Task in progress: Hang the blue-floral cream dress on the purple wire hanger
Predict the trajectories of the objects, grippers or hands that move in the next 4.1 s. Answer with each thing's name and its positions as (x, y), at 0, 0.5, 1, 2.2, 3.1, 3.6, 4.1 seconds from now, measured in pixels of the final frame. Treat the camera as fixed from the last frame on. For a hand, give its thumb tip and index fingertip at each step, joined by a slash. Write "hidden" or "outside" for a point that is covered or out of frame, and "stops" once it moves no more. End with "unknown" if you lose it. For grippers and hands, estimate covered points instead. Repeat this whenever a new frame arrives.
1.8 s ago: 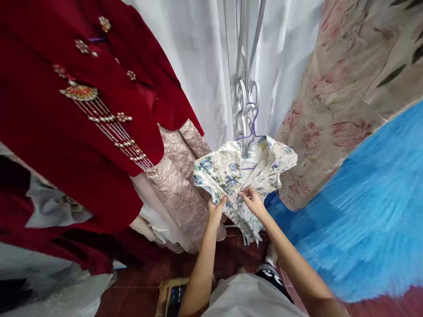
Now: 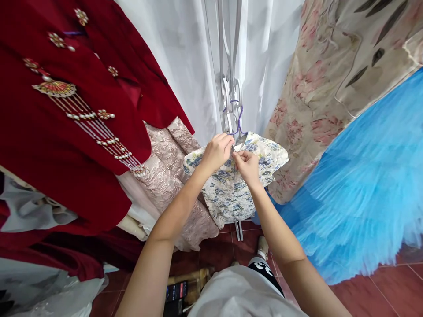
blue-floral cream dress: (235, 180) (231, 177) (231, 188) (263, 199) (245, 174) (240, 179) (235, 185)
left hand: (232, 141)/(233, 147) (205, 132)/(207, 135) (181, 171)/(183, 172) (230, 180)/(229, 183) (228, 166)/(226, 172) unknown
right hand: (233, 151)/(235, 160) (233, 169)/(238, 176) (230, 191)/(231, 185) (296, 165)/(297, 168) (258, 133)/(257, 135) unknown

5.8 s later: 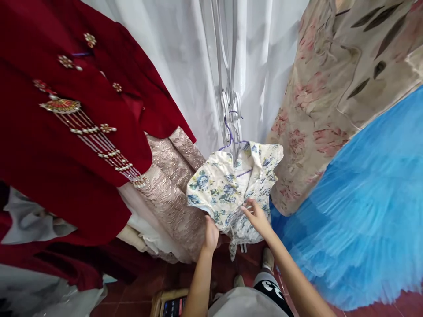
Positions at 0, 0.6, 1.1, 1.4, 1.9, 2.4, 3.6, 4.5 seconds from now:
blue-floral cream dress: (235, 190) (232, 189) (233, 196) (233, 199) (231, 184) (225, 200) (252, 199) (278, 188)
right hand: (242, 207)/(244, 203) (235, 212)/(237, 223) (230, 151)/(230, 161) (233, 159)/(234, 168) (230, 183)/(234, 192) (225, 216)/(228, 210) (263, 162)/(263, 166) (273, 155)/(277, 157)

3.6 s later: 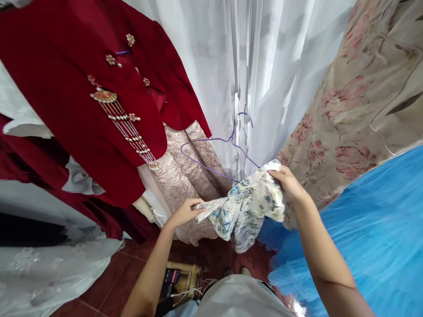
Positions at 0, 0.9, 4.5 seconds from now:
blue-floral cream dress: (248, 204) (273, 201) hidden
left hand: (205, 208)/(206, 207) (216, 197)/(212, 192) unknown
right hand: (266, 171)/(266, 174) (276, 166)/(281, 169) (207, 275)/(200, 255)

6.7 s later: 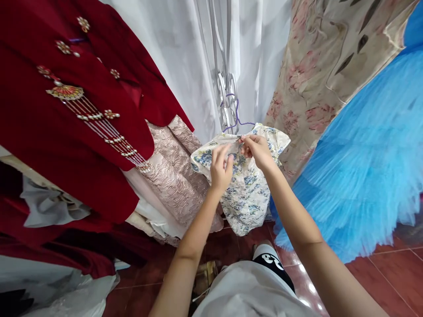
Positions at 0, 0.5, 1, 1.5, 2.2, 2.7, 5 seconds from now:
blue-floral cream dress: (241, 178) (235, 169) (238, 185) (256, 217) (243, 180) (230, 164) (232, 178)
left hand: (232, 158)/(232, 148) (202, 116)/(205, 120) (199, 167)/(207, 173) (255, 217)/(257, 207) (202, 194)/(206, 195) (181, 133)/(184, 131) (211, 198)/(226, 192)
right hand: (239, 136)/(240, 144) (234, 171)/(239, 178) (231, 198)/(234, 192) (265, 189)/(263, 192) (250, 137)/(252, 144) (255, 130)/(255, 136) (243, 202)/(243, 198)

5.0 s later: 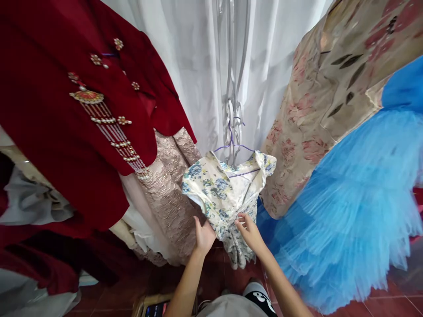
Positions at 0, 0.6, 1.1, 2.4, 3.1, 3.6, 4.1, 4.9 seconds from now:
blue-floral cream dress: (228, 195) (226, 196) (231, 198) (237, 196) (235, 199) (235, 197) (228, 187) (252, 213)
left hand: (205, 214)/(220, 209) (221, 228)/(217, 219) (235, 230)/(234, 237) (235, 161)/(232, 164) (232, 156)/(234, 158) (232, 155)/(233, 159) (187, 151)/(187, 155) (232, 202)/(228, 187)
right hand: (237, 222)/(237, 217) (229, 224)/(232, 233) (234, 184)/(236, 192) (230, 153)/(234, 160) (234, 156)/(236, 154) (233, 161)/(238, 154) (236, 184)/(238, 184) (249, 205)/(247, 207)

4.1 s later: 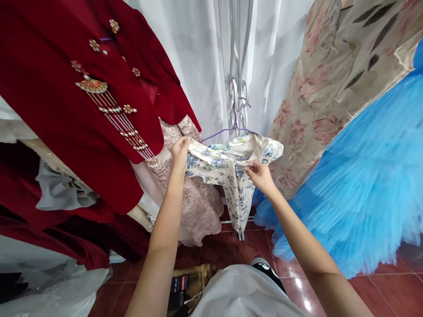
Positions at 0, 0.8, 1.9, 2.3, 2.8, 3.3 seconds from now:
blue-floral cream dress: (235, 172) (259, 195) (239, 221) (235, 216) (230, 194) (223, 178)
purple wire hanger: (234, 134) (234, 134) (234, 134) (234, 134) (234, 134) (259, 113)
left hand: (192, 138)/(192, 142) (239, 187)/(235, 173) (215, 202)/(218, 191) (197, 194)/(202, 196) (199, 153)/(202, 155) (227, 134)/(232, 128)
right hand: (243, 168)/(245, 169) (256, 188)/(255, 190) (249, 217)/(249, 220) (255, 210)/(263, 216) (246, 183)/(239, 172) (236, 165)/(232, 166)

